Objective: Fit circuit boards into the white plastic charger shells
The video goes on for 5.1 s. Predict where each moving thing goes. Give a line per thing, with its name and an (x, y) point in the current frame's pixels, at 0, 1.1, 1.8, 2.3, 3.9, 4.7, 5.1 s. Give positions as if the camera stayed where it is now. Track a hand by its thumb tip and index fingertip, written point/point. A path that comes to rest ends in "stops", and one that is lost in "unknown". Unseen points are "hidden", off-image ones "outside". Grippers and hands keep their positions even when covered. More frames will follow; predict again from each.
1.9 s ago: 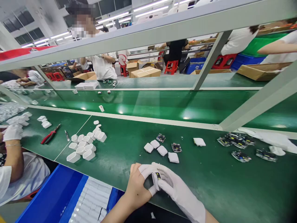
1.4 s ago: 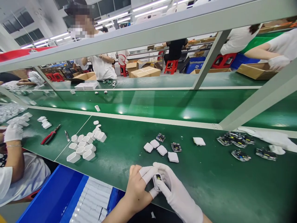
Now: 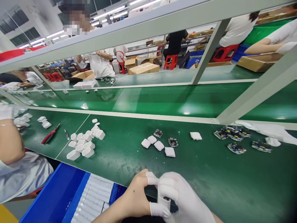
white plastic charger shell: (164, 201) (158, 176) (149, 139) (159, 106) (132, 104) stops
white plastic charger shell: (88, 152) (88, 152) (88, 152) (88, 147) (150, 164) stops
circuit board with white pad: (158, 133) (158, 133) (158, 133) (158, 133) (162, 126) (157, 166) (159, 163)
left hand: (176, 217)/(166, 194) (162, 188)/(155, 163) (135, 156)/(132, 148) (92, 150)/(92, 148) (142, 161)/(143, 152) (162, 175)/(160, 157) (157, 169)/(161, 155)
right hand: (163, 202)/(163, 206) (164, 183)/(160, 168) (154, 142)/(155, 139) (161, 102)/(164, 102) (164, 127)/(156, 122) (164, 171)/(156, 159) (166, 165)/(158, 154)

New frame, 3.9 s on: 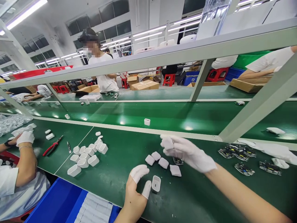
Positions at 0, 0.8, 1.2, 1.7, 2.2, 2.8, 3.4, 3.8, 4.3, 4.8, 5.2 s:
white plastic charger shell: (156, 184) (156, 184) (156, 184) (156, 184) (156, 184) (156, 184) (156, 184) (156, 184) (160, 192) stops
circuit board with white pad: (167, 143) (164, 186) (166, 183) (170, 188) (178, 210) (169, 199) (168, 202) (173, 206) (172, 194) (164, 192) (161, 191)
left hand: (147, 180)/(148, 169) (170, 197)/(166, 176) (163, 190)/(167, 174) (168, 197)/(159, 175) outside/(170, 190) (166, 198)/(164, 190) (166, 207)/(162, 192) (151, 202)/(151, 179) (164, 199)/(157, 177) (160, 202)/(162, 186) (160, 202)/(160, 193)
right hand: (168, 144)/(160, 139) (172, 192)/(162, 178) (173, 185)/(163, 173) (176, 190)/(163, 174) (186, 214)/(165, 182) (178, 196)/(162, 180) (163, 209)/(160, 180) (169, 208)/(164, 196) (167, 192)/(166, 187) (164, 198)/(157, 182) (163, 199)/(153, 183)

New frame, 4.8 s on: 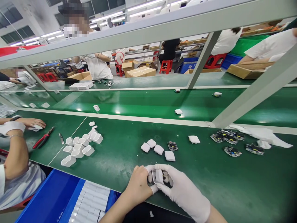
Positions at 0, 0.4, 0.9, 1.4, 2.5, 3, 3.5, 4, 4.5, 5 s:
white plastic charger shell: (155, 177) (154, 177) (155, 180) (156, 182) (158, 184) (157, 190) (157, 178) (171, 172) (168, 181) (177, 215)
circuit board with white pad: (159, 177) (157, 176) (157, 177) (158, 178) (158, 184) (162, 180) (166, 176) (171, 172) (172, 182) (173, 195)
circuit board with white pad: (179, 111) (179, 111) (179, 111) (179, 111) (179, 111) (179, 111) (179, 111) (133, 108) (146, 136) (146, 136)
left hand: (155, 184)/(157, 171) (155, 185)/(155, 177) (154, 180)/(155, 173) (155, 184)/(157, 171) (156, 187)/(156, 178) (153, 188)/(155, 175) (159, 190)/(158, 172) (140, 110)/(138, 107) (149, 143)/(148, 129) (165, 202)/(169, 192)
right hand: (159, 182)/(153, 168) (158, 182)/(149, 169) (155, 176)/(152, 162) (159, 177)/(153, 163) (166, 187)/(161, 185) (160, 185)/(159, 193) (160, 179)/(163, 181) (168, 174)/(168, 169) (164, 177)/(167, 171) (167, 195)/(165, 193)

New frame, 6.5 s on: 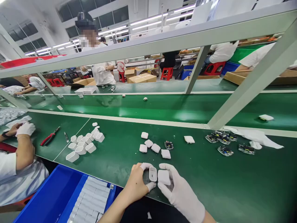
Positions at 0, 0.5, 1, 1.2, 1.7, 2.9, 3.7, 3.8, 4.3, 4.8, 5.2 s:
white plastic charger shell: (153, 174) (152, 176) (152, 175) (152, 175) (152, 178) (153, 181) (153, 181) (153, 181) (155, 181) (156, 196) (160, 205)
circuit board with white pad: (164, 177) (155, 175) (154, 174) (154, 174) (155, 178) (155, 181) (155, 180) (155, 180) (157, 178) hidden hidden
left hand: (151, 184)/(153, 170) (151, 184)/(153, 169) (150, 184)/(153, 168) (150, 184)/(153, 169) (151, 186)/(153, 171) (151, 188)/(152, 177) (151, 190)/(153, 175) (151, 189)/(152, 175) (152, 184)/(154, 172) (159, 210)/(157, 186) (161, 213)/(160, 195)
right hand: (160, 180)/(158, 167) (157, 180)/(151, 172) (156, 181)/(150, 172) (155, 180)/(150, 172) (154, 183)/(149, 171) (154, 185)/(147, 170) (156, 184)/(149, 171) (155, 185)/(150, 172) (154, 175)/(150, 166) (159, 204)/(153, 198) (159, 209)/(160, 202)

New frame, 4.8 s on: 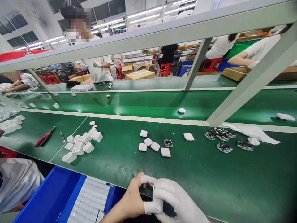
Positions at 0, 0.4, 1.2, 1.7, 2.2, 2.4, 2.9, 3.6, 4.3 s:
white plastic charger shell: (157, 197) (161, 206) (165, 191) (159, 186) (161, 198) (158, 202) (157, 190) (153, 108) (126, 109)
white plastic charger shell: (98, 136) (98, 136) (98, 136) (98, 136) (98, 136) (98, 136) (98, 136) (98, 134) (148, 163)
circuit board with white pad: (181, 111) (181, 111) (181, 111) (181, 111) (181, 111) (181, 111) (181, 111) (181, 111) (131, 106)
left hand: (160, 211)/(158, 186) (162, 214)/(161, 195) (169, 204)/(162, 175) (161, 201)/(155, 173) outside/(166, 187) outside/(166, 190) (156, 196)/(169, 179) (107, 138)/(104, 135) (149, 166)/(153, 163)
right hand: (160, 205)/(154, 200) (160, 210)/(161, 204) (165, 174)/(160, 189) (165, 194)/(159, 176) (159, 204)/(155, 181) (158, 201)/(154, 181) (155, 196)/(152, 174) (153, 107)/(155, 107) (130, 112)/(130, 108)

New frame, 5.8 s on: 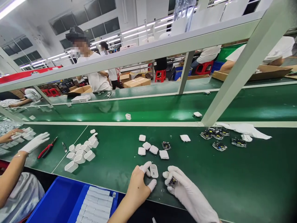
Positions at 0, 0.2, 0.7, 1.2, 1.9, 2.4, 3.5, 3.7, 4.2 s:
white plastic charger shell: (154, 171) (155, 172) (151, 173) (150, 174) (148, 175) (149, 174) (149, 172) (147, 172) (146, 168)
circuit board with white pad: (171, 180) (165, 172) (159, 171) (153, 173) (152, 176) (153, 175) (158, 171) (152, 174) (153, 174)
left hand: (151, 180)/(151, 163) (156, 182)/(154, 164) (156, 178)/(151, 162) (154, 185)/(153, 172) (152, 184)/(154, 172) (154, 187)/(154, 174) (157, 188)/(154, 173) (154, 188)/(154, 174) (154, 188)/(154, 174)
right hand: (171, 168)/(166, 170) (165, 174)/(165, 162) (159, 174)/(158, 164) (156, 177)/(152, 165) (156, 182)/(150, 168) (158, 181)/(151, 170) (161, 178)/(157, 166) (157, 181)/(152, 169) (158, 185)/(152, 169)

